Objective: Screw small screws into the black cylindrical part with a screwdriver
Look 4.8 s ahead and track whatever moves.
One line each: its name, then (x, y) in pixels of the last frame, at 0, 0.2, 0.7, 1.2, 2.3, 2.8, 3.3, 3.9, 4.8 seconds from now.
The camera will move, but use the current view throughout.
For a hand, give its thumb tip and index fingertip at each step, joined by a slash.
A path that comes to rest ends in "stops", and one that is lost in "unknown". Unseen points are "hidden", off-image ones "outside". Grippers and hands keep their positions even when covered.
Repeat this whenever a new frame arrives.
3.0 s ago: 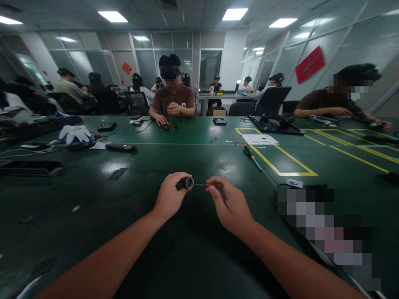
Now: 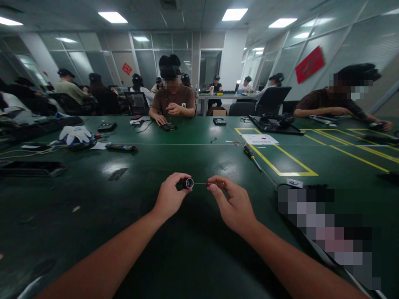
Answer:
right hand: (211, 185)/(206, 182) (209, 187)/(204, 185) (213, 185)/(209, 181) (213, 183)/(208, 180) (214, 182)/(209, 180) (212, 183)/(208, 182) (212, 182)/(208, 181) (217, 174)/(216, 176) (218, 175)/(216, 175)

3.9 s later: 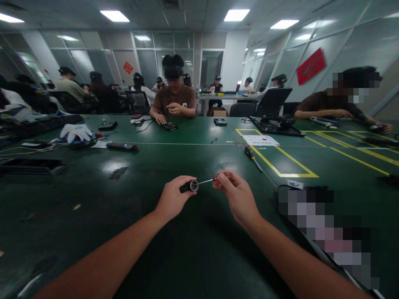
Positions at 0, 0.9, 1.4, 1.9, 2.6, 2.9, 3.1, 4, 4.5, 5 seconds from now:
right hand: (218, 174)/(217, 176) (219, 175)/(217, 176) (216, 177)/(208, 190) (216, 177)/(219, 177) (218, 175)/(214, 178) (223, 171)/(216, 173) (221, 172)/(218, 177) (223, 171)/(219, 176) (217, 179)/(213, 179) (216, 181)/(210, 179)

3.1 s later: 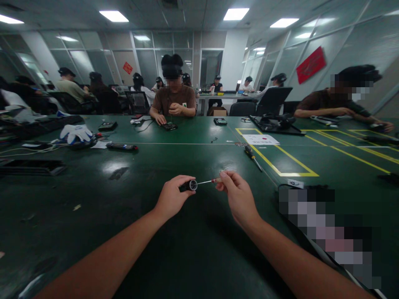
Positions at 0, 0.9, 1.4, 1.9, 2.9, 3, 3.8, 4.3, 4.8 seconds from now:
right hand: (221, 172)/(218, 176) (223, 170)/(219, 176) (217, 179)/(213, 178) (216, 181)/(210, 179) (209, 188)/(204, 186) (209, 188)/(205, 187) (211, 185)/(206, 185) (213, 183)/(209, 184) (215, 183)/(209, 184)

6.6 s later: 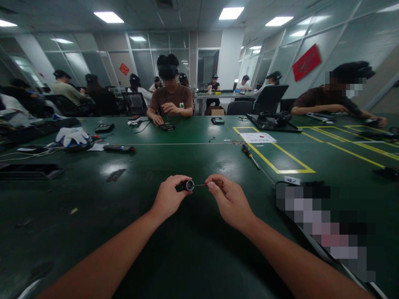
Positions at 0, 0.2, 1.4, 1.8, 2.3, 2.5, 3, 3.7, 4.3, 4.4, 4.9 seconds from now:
right hand: (210, 182)/(205, 185) (210, 183)/(206, 186) (210, 183)/(205, 186) (210, 183)/(205, 186) (210, 183)/(205, 187) (210, 184)/(205, 187) (209, 184)/(205, 186) (207, 186)/(202, 184) (214, 174)/(212, 177) stops

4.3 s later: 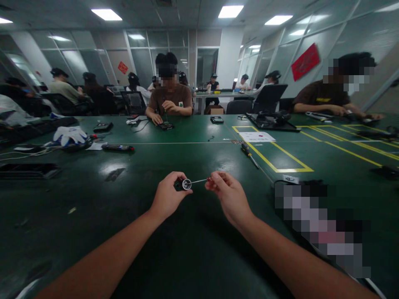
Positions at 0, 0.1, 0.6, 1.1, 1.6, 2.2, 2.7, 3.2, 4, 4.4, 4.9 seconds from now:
left hand: (189, 190)/(186, 181) (188, 188)/(185, 180) (188, 187)/(186, 177) (189, 189)/(188, 178) (189, 190)/(191, 179) (187, 186)/(189, 175) stops

